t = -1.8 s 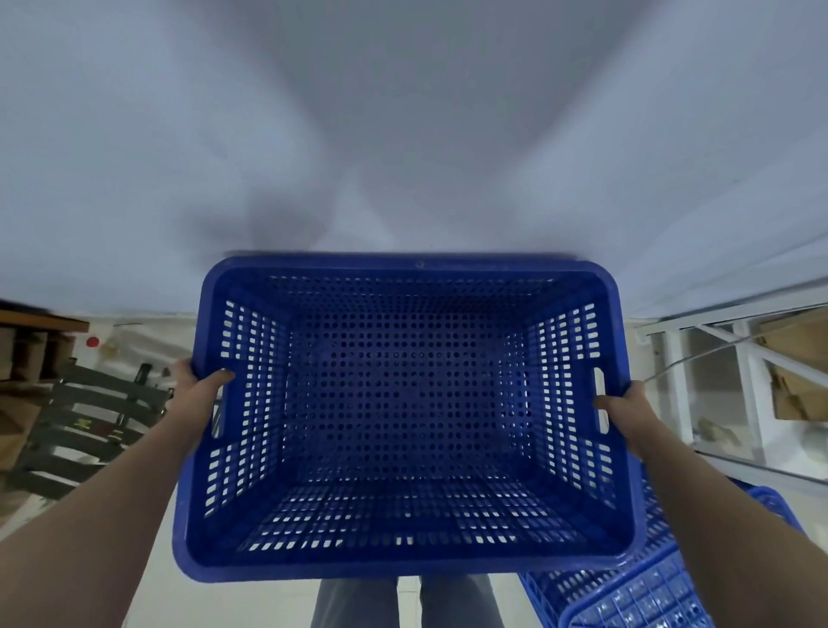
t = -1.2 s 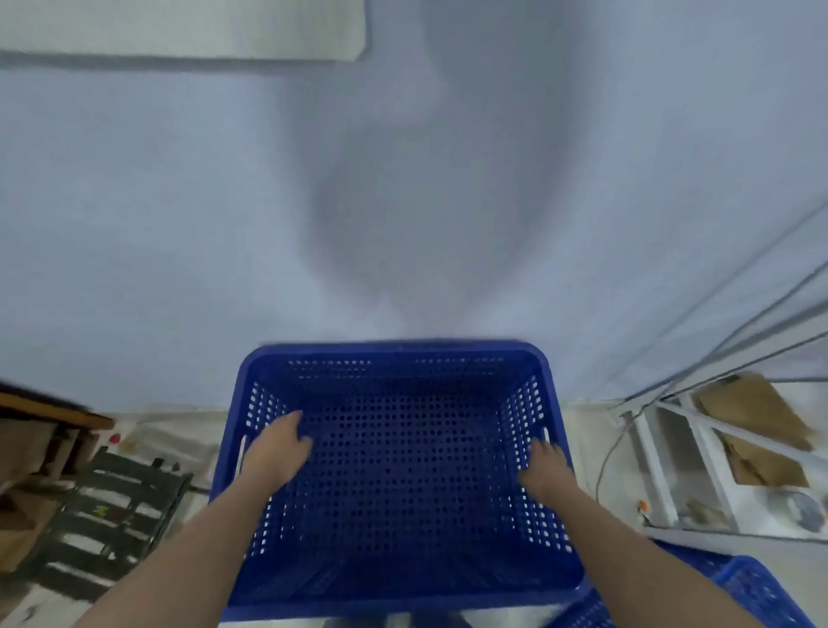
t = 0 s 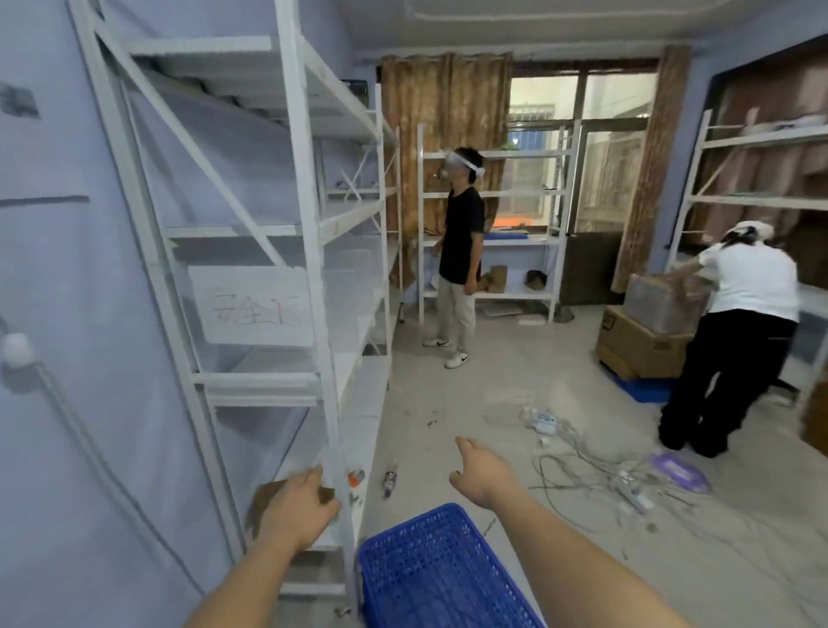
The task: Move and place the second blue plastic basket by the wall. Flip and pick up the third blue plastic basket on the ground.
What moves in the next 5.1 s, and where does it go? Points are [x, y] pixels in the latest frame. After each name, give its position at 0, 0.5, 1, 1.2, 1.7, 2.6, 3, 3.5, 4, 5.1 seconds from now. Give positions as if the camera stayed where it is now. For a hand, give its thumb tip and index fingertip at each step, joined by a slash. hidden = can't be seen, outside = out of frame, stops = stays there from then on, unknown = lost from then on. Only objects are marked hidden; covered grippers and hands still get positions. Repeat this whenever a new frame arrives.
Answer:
blue perforated plastic basket: [442, 585] [442, 585] [442, 585] [442, 585] outside outside [587, 613] outside outside outside
left hand: [343, 501]/[326, 478] [459, 483]/[436, 459] [440, 561]/[421, 544] [449, 616]/[428, 602] outside [450, 618]/outside [518, 568]/[520, 580] [503, 623]/[501, 626] [496, 614]/[471, 599] [542, 573]/[530, 594]
right hand: [452, 471]/[458, 434] [543, 461]/[544, 436] [514, 542]/[514, 524] [517, 596]/[517, 579] [534, 627]/[544, 619] [542, 554]/[556, 557] [525, 585]/[531, 585] outside [569, 595]/[574, 580] [556, 613]/[563, 615]

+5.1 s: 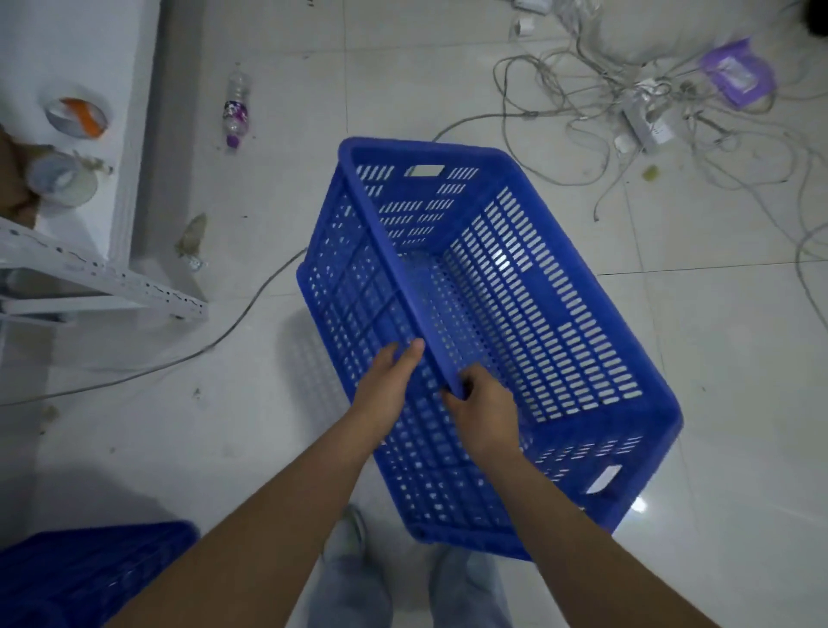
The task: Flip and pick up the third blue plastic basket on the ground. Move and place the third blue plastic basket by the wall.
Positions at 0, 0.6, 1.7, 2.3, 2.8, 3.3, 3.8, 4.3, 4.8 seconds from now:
blue perforated plastic basket: [479, 337] [442, 363] [420, 362] [411, 403] [414, 404] [411, 427] [222, 469] hidden hidden
left hand: [426, 330]/[406, 342] [355, 401]/[345, 399] [360, 479]/[370, 472] [265, 404]/[251, 389] [267, 417]/[243, 416] [222, 404]/[204, 413] outside unknown
right hand: [444, 386]/[456, 395] [390, 471]/[387, 444] [472, 500]/[447, 468] [533, 397]/[552, 376] [573, 394]/[595, 389] [631, 398]/[646, 400] outside unknown

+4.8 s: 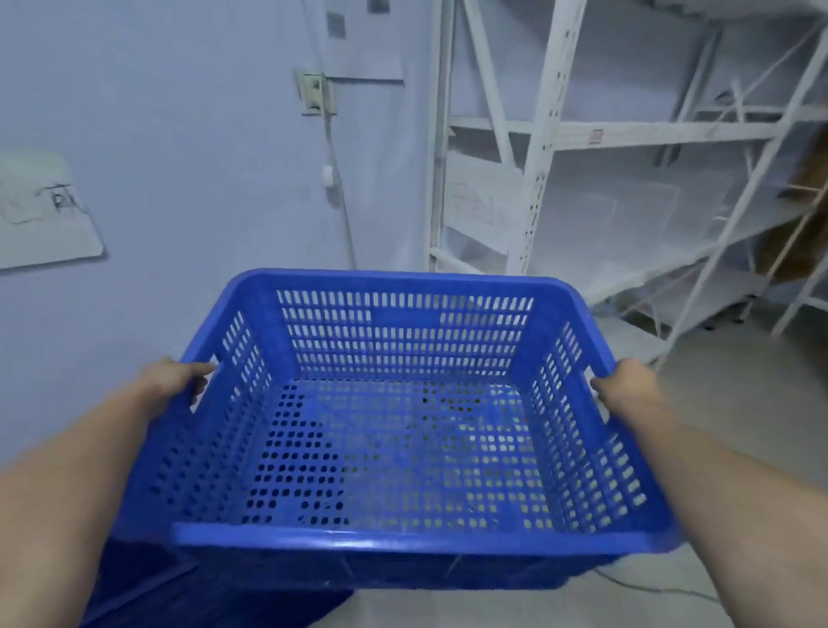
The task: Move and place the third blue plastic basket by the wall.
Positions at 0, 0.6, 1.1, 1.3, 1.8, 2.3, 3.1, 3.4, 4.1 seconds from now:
blue perforated plastic basket: [401, 430] [153, 406] [145, 413] [152, 410] [157, 407] [155, 413] stops
left hand: [213, 371]/[200, 389] outside outside outside outside outside outside outside outside
right hand: [593, 384]/[605, 392] [326, 320]/[338, 321] [286, 333]/[295, 331] [293, 338]/[302, 337] [294, 339]/[305, 337] stops

